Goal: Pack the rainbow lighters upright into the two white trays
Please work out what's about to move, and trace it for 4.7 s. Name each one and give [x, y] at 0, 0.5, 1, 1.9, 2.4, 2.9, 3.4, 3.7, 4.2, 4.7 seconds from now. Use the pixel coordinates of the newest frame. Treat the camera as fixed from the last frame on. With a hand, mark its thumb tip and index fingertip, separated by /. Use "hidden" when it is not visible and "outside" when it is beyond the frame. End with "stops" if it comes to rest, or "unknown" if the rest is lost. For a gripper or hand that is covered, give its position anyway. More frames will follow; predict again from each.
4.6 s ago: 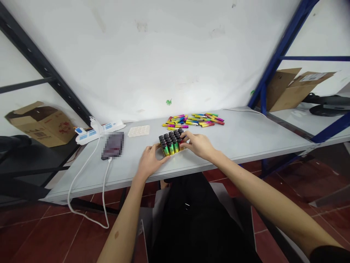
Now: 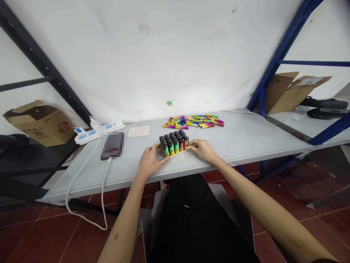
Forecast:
white tray filled with lighters: [174, 145] [174, 145] [171, 142] [143, 126] stops
white slotted tray: [139, 131] [139, 131] [139, 131] [168, 141] [187, 136] [182, 135] [180, 135] [180, 134] stops
magenta and gold lighter: hidden hidden hidden [181, 126] [184, 124] [192, 118] [192, 119] stops
left hand: [168, 156]/[162, 146] [167, 156]/[160, 143] [148, 139]/[143, 133] [178, 152]/[179, 149] [190, 145]/[191, 142] [182, 140]/[182, 135] [178, 147]/[175, 134] [178, 144]/[175, 135] [178, 142]/[174, 130] [177, 143]/[173, 134]
right hand: [186, 147]/[187, 148] [186, 149]/[187, 140] [174, 148]/[179, 130] [152, 125]/[157, 118] [185, 127]/[187, 126] [190, 115]/[189, 120] [191, 113]/[190, 119] [195, 112]/[194, 123] [195, 112]/[196, 123] [193, 116]/[195, 124]

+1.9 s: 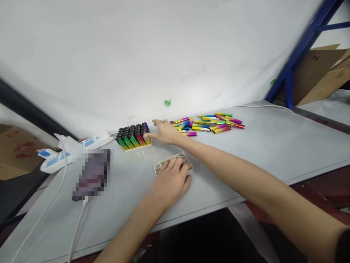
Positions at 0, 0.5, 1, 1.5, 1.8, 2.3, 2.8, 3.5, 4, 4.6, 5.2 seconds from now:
white slotted tray: [173, 164] [202, 154] [194, 151] [189, 150] [190, 149] [192, 147] [192, 147] [209, 153] [207, 153] [206, 154] [201, 153]
magenta and gold lighter: [189, 134] [193, 132] [205, 124] [205, 125] [210, 124] [210, 124] [209, 125] [194, 137] [192, 141] [190, 143] [186, 144]
left hand: [188, 176]/[189, 169] [206, 164]/[205, 157] [193, 155]/[191, 148] [187, 167]/[181, 145] [186, 162]/[180, 147] [187, 159]/[179, 140] [185, 161]/[177, 145] [203, 169]/[190, 153] [204, 169]/[191, 153] [203, 170]/[188, 156] [201, 169]/[187, 155]
right hand: [147, 136]/[153, 125] [194, 135]/[195, 132] [200, 118]/[198, 125] [202, 115]/[200, 124] [207, 112]/[207, 128] [206, 113]/[209, 129] [204, 118]/[208, 131] [192, 136]/[195, 134] [190, 142]/[194, 138] [193, 141]/[196, 141] [187, 129]/[188, 122]

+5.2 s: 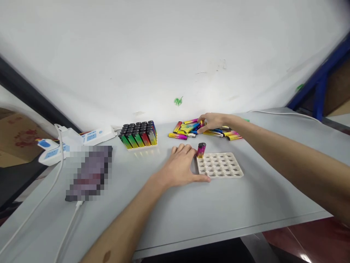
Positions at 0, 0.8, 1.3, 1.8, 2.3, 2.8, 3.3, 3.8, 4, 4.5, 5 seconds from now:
white slotted tray: [219, 165] [219, 165] [216, 164] [216, 164] [216, 163] [215, 164] [214, 170] [215, 172] [215, 172] [216, 172] [210, 169]
magenta and gold lighter: [201, 124] [220, 128] [223, 130] [230, 131] [232, 129] [229, 132] [210, 143] [207, 151] [206, 151] [200, 152] [200, 152]
left hand: [214, 182]/[197, 163] [214, 182]/[196, 163] [206, 164]/[193, 160] [199, 158]/[193, 161] [199, 158]/[193, 161] [198, 158]/[192, 160] [197, 160]/[192, 162] [204, 163]/[195, 163] [205, 162]/[196, 162] [204, 160]/[195, 162] [199, 158]/[193, 159]
right hand: [198, 132]/[198, 124] [217, 121]/[222, 135] [223, 122]/[218, 132] [227, 118]/[229, 137] [229, 118]/[235, 136] [227, 120]/[229, 139] [210, 143]/[211, 140] [204, 152]/[205, 147] [203, 153]/[204, 148] [208, 143]/[208, 148] [221, 135]/[223, 132]

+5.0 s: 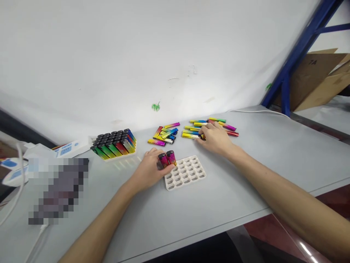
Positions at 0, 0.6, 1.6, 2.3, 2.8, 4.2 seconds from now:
gold lighter with white label: [202, 136] [199, 134] [196, 139] [196, 139] [179, 149] [171, 158]
right hand: [197, 138]/[201, 134] [195, 135]/[197, 136] [193, 130]/[202, 144] [194, 129]/[201, 144] [181, 147]/[183, 147] [183, 150]/[185, 151]

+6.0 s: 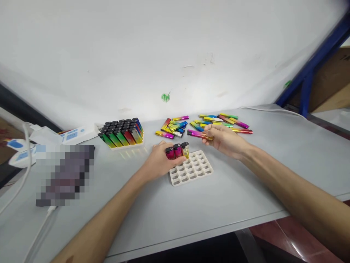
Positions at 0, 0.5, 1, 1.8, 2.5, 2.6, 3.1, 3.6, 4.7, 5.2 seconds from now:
magenta and gold lighter: [199, 135] [209, 133] [204, 129] [214, 131] [200, 137] [198, 138] [193, 149] stops
red and gold lighter: hidden [235, 136] [235, 136] [235, 136] [235, 136] [235, 136] [235, 136] hidden [207, 128] [202, 131]
left hand: [186, 157]/[176, 159] [187, 157]/[174, 159] [187, 159]/[175, 160] [186, 159]/[174, 159] [188, 155]/[183, 153] [188, 156]/[181, 156] [187, 159]/[175, 159] [185, 157]/[172, 157] stops
right hand: [204, 133]/[205, 132] [203, 133]/[200, 131] [201, 127]/[206, 134] [211, 118]/[217, 138] [199, 128]/[197, 136] [197, 133]/[198, 137] [192, 152]/[196, 149] [211, 140]/[215, 143] [204, 129]/[207, 136] [201, 127]/[202, 138]

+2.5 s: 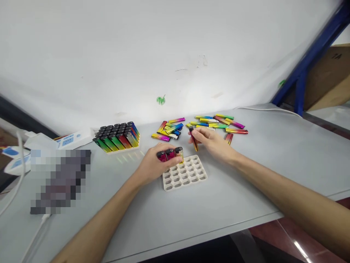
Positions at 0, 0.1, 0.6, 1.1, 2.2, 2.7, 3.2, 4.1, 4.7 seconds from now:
magenta and gold lighter: [194, 139] [191, 141] [186, 153] stops
red and gold lighter: [229, 138] [229, 138] [229, 138] hidden [201, 130] [196, 134] [206, 136] [196, 137] [193, 149]
left hand: [183, 158]/[178, 156] [182, 158]/[177, 159] [183, 161]/[171, 162] [180, 160]/[167, 161] [181, 162]/[166, 161] [182, 163]/[168, 161] stops
right hand: [193, 131]/[192, 139] [190, 136]/[193, 139] [187, 155]/[191, 151] [207, 142]/[211, 145] [198, 131]/[202, 138] [195, 129]/[197, 140] [202, 126]/[212, 141] [195, 131]/[195, 140] [193, 153]/[194, 148]

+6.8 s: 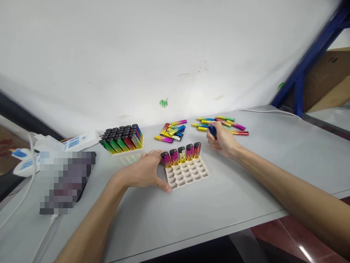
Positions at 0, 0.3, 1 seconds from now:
white slotted tray: [187, 172] [191, 168] [197, 163]
blue and gold lighter: [212, 131] [214, 130] [216, 122]
left hand: [172, 191]/[165, 169] [178, 185]/[168, 170] [185, 178]/[173, 164]
right hand: [209, 121]/[216, 135] [211, 118]/[217, 134] [213, 119]/[213, 124]

